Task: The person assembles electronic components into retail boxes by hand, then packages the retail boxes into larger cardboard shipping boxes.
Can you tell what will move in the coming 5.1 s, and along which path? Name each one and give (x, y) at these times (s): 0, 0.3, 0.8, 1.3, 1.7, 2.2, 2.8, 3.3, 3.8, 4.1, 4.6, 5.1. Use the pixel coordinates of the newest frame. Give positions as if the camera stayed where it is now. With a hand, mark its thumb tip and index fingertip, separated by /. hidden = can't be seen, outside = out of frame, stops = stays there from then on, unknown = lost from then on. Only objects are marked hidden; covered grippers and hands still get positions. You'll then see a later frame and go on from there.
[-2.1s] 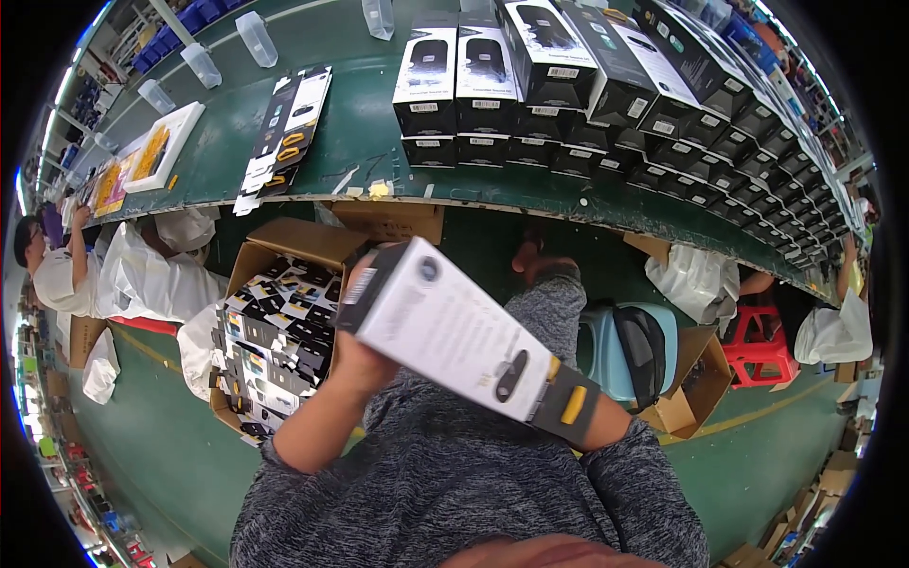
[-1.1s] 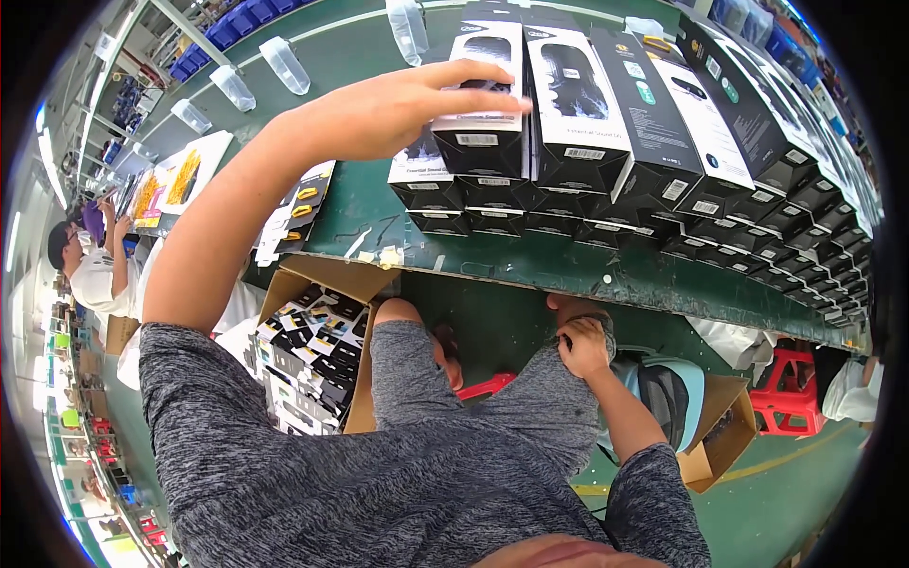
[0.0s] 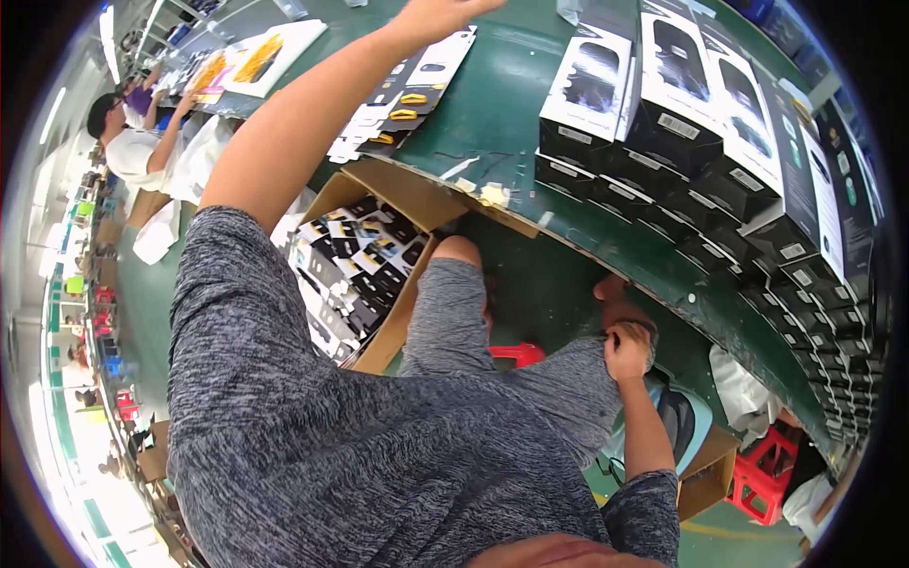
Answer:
black and white retail box: (415, 85) (424, 77) (420, 64) (393, 35) (464, 191) (499, 290) (567, 334) (556, 289) (570, 263) (588, 331) (554, 362) (565, 372)
left hand: (491, 1)/outside (414, 96)/(377, 97) (394, 75)/(373, 67) (365, 50)/(353, 43) (453, 312)/(454, 284) (392, 338)/(568, 271) (492, 428)/(577, 264) (518, 361)/(520, 229) (563, 383)/(475, 215) (544, 407)/(565, 279) (527, 448)/(558, 394) (554, 457)/(614, 445)
right hand: (610, 338)/(610, 335) (609, 337)/(610, 335) (602, 334)/(604, 333) (603, 336)/(602, 333) (557, 332)/(567, 291) (539, 367)/(540, 327) (561, 398)/(593, 359) (526, 441)/(657, 313) (525, 370)/(624, 310) (558, 424)/(704, 311) (544, 473)/(682, 409) (578, 497)/(587, 422)

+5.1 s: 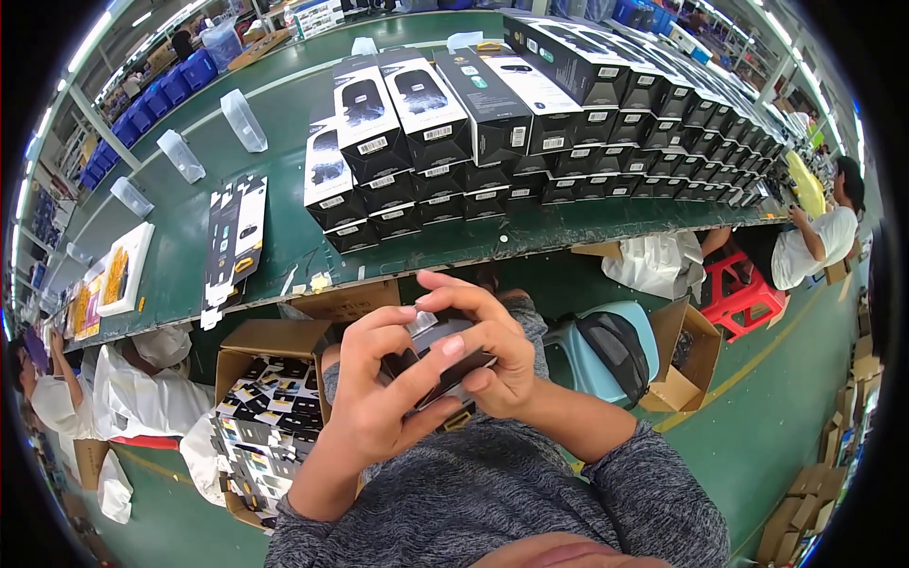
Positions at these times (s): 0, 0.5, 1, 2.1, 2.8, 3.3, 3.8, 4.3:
black and white retail box: (438, 355) (431, 368) (415, 409) (393, 384) (289, 229) (298, 223) stops
left hand: (460, 404)/(460, 346) (455, 427)/(452, 406) (423, 478)/(407, 321) (434, 434)/(401, 325) (271, 259)/(317, 237) (311, 260)/(301, 216) (233, 259)/(203, 264) (215, 242)/(206, 252)
right hand: (475, 401)/(433, 350) (453, 451)/(449, 386) (460, 423)/(466, 302) (472, 335)/(392, 321) (488, 341)/(487, 334) (497, 332)/(496, 330) stops

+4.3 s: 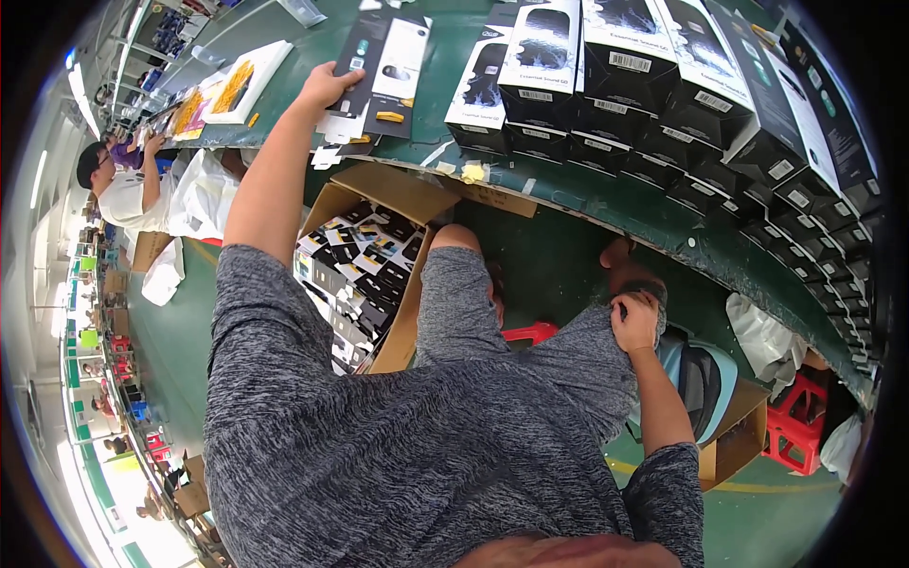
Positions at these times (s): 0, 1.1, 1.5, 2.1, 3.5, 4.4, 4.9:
black and white retail box: (376, 74) (534, 301) (556, 341) (567, 334) (567, 429) (552, 376) (536, 366)
left hand: (367, 76)/(352, 83) (488, 410)/(549, 211) (514, 415)/(561, 241) (551, 409)/(524, 193) (571, 449)/(596, 460) (555, 431)/(608, 314) (542, 415)/(594, 331)
right hand: (618, 306)/(618, 305) (506, 398)/(534, 318) (524, 391)/(568, 348) (556, 393)/(635, 259) (581, 505)/(568, 405) (575, 388)/(582, 282) (549, 355)/(558, 294)

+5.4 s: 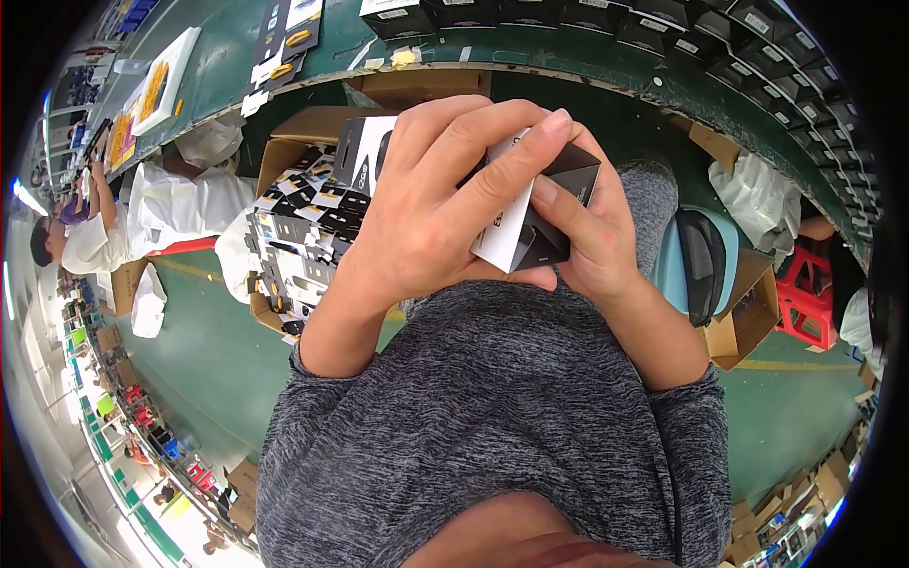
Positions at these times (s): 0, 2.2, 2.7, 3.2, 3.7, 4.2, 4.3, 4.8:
black and white retail box: (518, 199) outside outside outside outside outside stops
black and white retail box: (287, 37) (287, 37) (287, 37) (287, 37) (287, 37) (287, 37) (287, 37) (298, 18)
left hand: (547, 278)/(555, 118) (363, 30)/outside (364, 0)/outside (343, 5)/outside outside outside outside (299, 39)/(265, 60)
right hand: (536, 185)/(522, 131) (614, 182)/(614, 176) stops

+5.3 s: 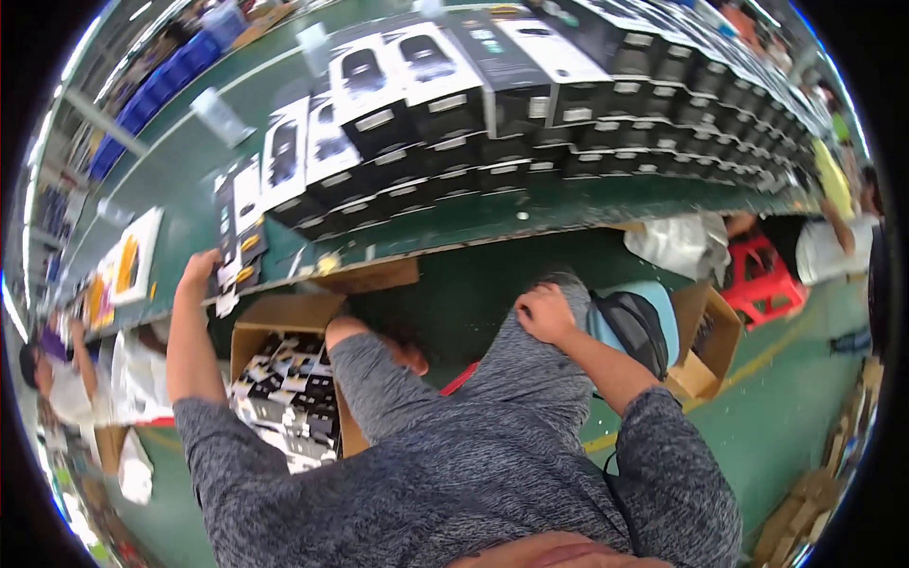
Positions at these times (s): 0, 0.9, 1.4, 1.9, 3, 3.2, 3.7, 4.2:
black and white retail box: (239, 216) (220, 206) (365, 283) (402, 277) (355, 323) (374, 333) (390, 349) (420, 373)
left hand: (225, 251)/(222, 253) (207, 228)/(206, 232) (320, 377)/(314, 371) (363, 351)/(338, 353) (401, 377)/(347, 305) (398, 354)/(350, 304) (425, 393)/(370, 342) (448, 435)/(423, 402)
right hand: (525, 313)/(524, 311) (519, 311)/(519, 310) (423, 337)/(416, 304) (452, 307)/(448, 279) (425, 348)/(414, 288) (413, 379)/(444, 260) (428, 390)/(402, 299) (446, 432)/(413, 372)

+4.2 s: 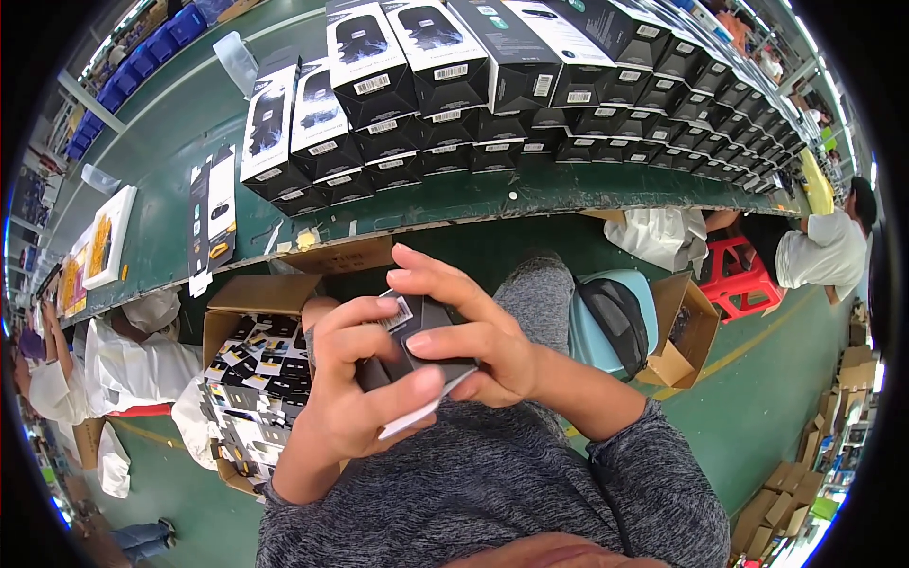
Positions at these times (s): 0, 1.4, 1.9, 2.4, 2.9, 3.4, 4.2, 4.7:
black and white retail box: (409, 352) (386, 364) (367, 330) (344, 297) outside outside stops
left hand: (443, 418)/(421, 381) (422, 413)/(373, 312) (402, 408)/(311, 269) (399, 423)/(321, 408) (394, 387)/(370, 376) (389, 382)/(376, 370) (236, 228)/(188, 227) (216, 249)/(176, 258)
right hand: (443, 414)/(409, 348) (381, 366)/(369, 312) (422, 338)/(398, 248) (440, 347)/(418, 238) (596, 4)/outside (567, 16)/outside (461, 357)/(447, 341) (453, 368)/(444, 358)

